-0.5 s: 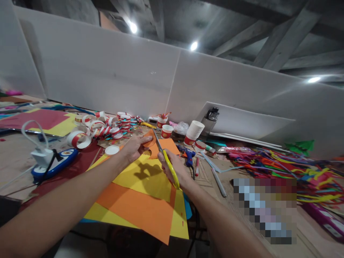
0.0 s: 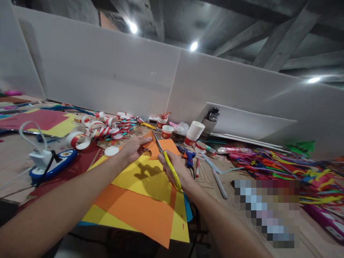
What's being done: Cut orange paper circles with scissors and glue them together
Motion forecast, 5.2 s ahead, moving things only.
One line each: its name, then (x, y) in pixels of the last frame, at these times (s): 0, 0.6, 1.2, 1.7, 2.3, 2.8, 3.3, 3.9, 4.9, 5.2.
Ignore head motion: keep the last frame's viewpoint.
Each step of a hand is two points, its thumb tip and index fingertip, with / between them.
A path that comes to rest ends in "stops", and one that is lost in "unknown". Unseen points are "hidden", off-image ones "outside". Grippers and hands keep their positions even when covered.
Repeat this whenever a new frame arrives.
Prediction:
yellow-handled scissors: (165, 155) (173, 151) (176, 151) (173, 152) (174, 153) (174, 154) (174, 154) (174, 154) (177, 152) (177, 152)
orange paper circles: (149, 139) (149, 139) (158, 158) (157, 160) (158, 161) (158, 161) (157, 161) (158, 161) (160, 158) (160, 158)
left hand: (152, 139)/(150, 138) (154, 140)/(153, 138) (163, 159)/(158, 159) (161, 160)/(157, 160) (161, 161)/(158, 162) (161, 161)/(158, 162) (161, 162)/(157, 162) (161, 161)/(157, 162) (166, 159)/(164, 157) (166, 158)/(162, 159)
right hand: (157, 157)/(163, 164) (164, 152)/(166, 149) (162, 156)/(167, 146) (162, 159)/(165, 148) (162, 160)/(165, 148) (162, 161)/(165, 149) (163, 161)/(165, 149) (162, 161)/(165, 149) (165, 158)/(168, 148) (163, 156)/(169, 148)

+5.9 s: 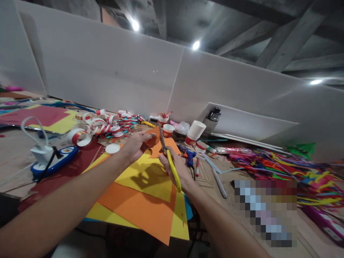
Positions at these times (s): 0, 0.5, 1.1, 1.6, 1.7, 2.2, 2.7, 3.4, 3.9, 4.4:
left hand: (155, 136)/(153, 135) (156, 137)/(153, 135) (157, 136)/(156, 133) (156, 137)/(156, 133) (157, 137)/(156, 134) (158, 139)/(158, 136) (156, 138)/(157, 136) (152, 140)/(155, 138) (151, 141)/(154, 139) (151, 142)/(152, 139)
right hand: (157, 158)/(158, 151) (157, 157)/(159, 155) (158, 158)/(161, 160) (158, 158)/(162, 160) (158, 158)/(162, 160) (158, 158)/(162, 160) (159, 158)/(163, 161) (157, 159)/(163, 164) stops

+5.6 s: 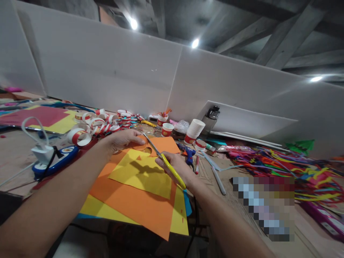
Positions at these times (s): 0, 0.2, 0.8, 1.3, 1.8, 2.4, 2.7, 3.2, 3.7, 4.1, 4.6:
yellow-handled scissors: (162, 158) (164, 154) (171, 147) (171, 148) (173, 147) (177, 146) (177, 145) (176, 147) (176, 148) (178, 148) (179, 148)
orange paper circles: (140, 140) (142, 141) (155, 155) (155, 157) (157, 155) (159, 151) (158, 150) (155, 145) (159, 153) (160, 152) (162, 152)
left hand: (148, 144)/(148, 142) (150, 145)/(150, 143) (161, 156)/(160, 156) (162, 158)/(158, 159) (163, 157)/(160, 159) (166, 150)/(164, 150) (165, 149)/(164, 149) (162, 144)/(160, 145) (165, 154)/(163, 153) stops
right hand: (155, 160)/(162, 166) (157, 157)/(163, 162) (160, 154)/(164, 145) (160, 157)/(163, 146) (161, 154)/(166, 145) (164, 150)/(171, 142) (163, 150)/(170, 143) (162, 151)/(168, 143) (162, 153)/(168, 144) (165, 151)/(170, 144) (165, 152)/(172, 143)

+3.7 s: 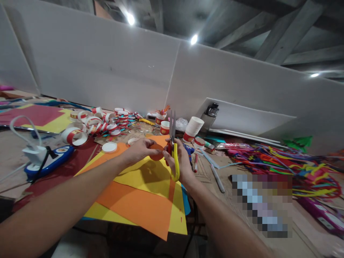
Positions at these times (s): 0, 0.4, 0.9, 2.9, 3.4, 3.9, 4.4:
yellow-handled scissors: (174, 146) (176, 147) (178, 147) (177, 147) (170, 148) (165, 150) (164, 150)
orange paper circles: (156, 152) (158, 151) (160, 150) (159, 151) (150, 141) (147, 137) (147, 138)
left hand: (163, 152)/(161, 152) (163, 151)/(159, 153) (163, 151)/(159, 153) (166, 149)/(163, 151) (157, 141)/(155, 139) (153, 136)/(155, 134) (153, 137)/(154, 135)
right hand: (160, 152)/(166, 142) (163, 150)/(168, 142) (163, 151)/(170, 141) (163, 149)/(170, 141) (159, 150)/(162, 146) (156, 156)/(158, 155) (156, 156)/(160, 157)

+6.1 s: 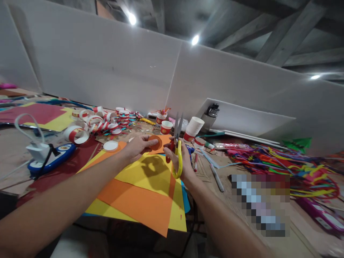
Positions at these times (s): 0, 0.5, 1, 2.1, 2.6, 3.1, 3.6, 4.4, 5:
yellow-handled scissors: (177, 145) (179, 146) (180, 145) (164, 150) (181, 145) (176, 147) (164, 159) (159, 177) (159, 177)
orange paper circles: (155, 143) (159, 144) (163, 146) (157, 150) (160, 146) (162, 148) (127, 116) (161, 143) (162, 141)
left hand: (161, 141)/(159, 141) (161, 141)/(159, 143) (159, 140)/(159, 142) (160, 145)/(163, 146) (161, 147)/(161, 146) (163, 146)/(166, 147) (130, 115)/(130, 113) (164, 145)/(163, 143) (156, 136)/(161, 136)
right hand: (164, 148)/(169, 141) (168, 149)/(172, 140) (170, 148)/(173, 140) (169, 153)/(164, 142) (170, 145)/(173, 136) (166, 149)/(170, 139) (163, 166)/(161, 156) (166, 145)/(163, 143) (162, 150)/(161, 145)

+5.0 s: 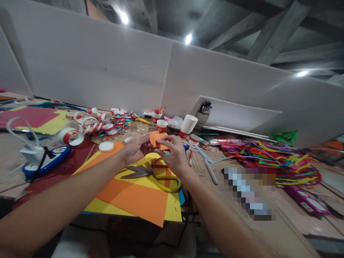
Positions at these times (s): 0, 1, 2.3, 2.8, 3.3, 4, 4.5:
left hand: (151, 134)/(156, 134) (151, 134)/(159, 133) (158, 141)/(160, 140) (155, 140)/(159, 140) (158, 142)/(159, 141) (154, 142)/(152, 145) (157, 142)/(154, 141)
right hand: (157, 147)/(156, 142) (167, 138)/(170, 130) (161, 142)/(162, 145) (163, 142)/(164, 144) (161, 143)/(162, 145) (167, 141)/(163, 139) (163, 145)/(161, 137)

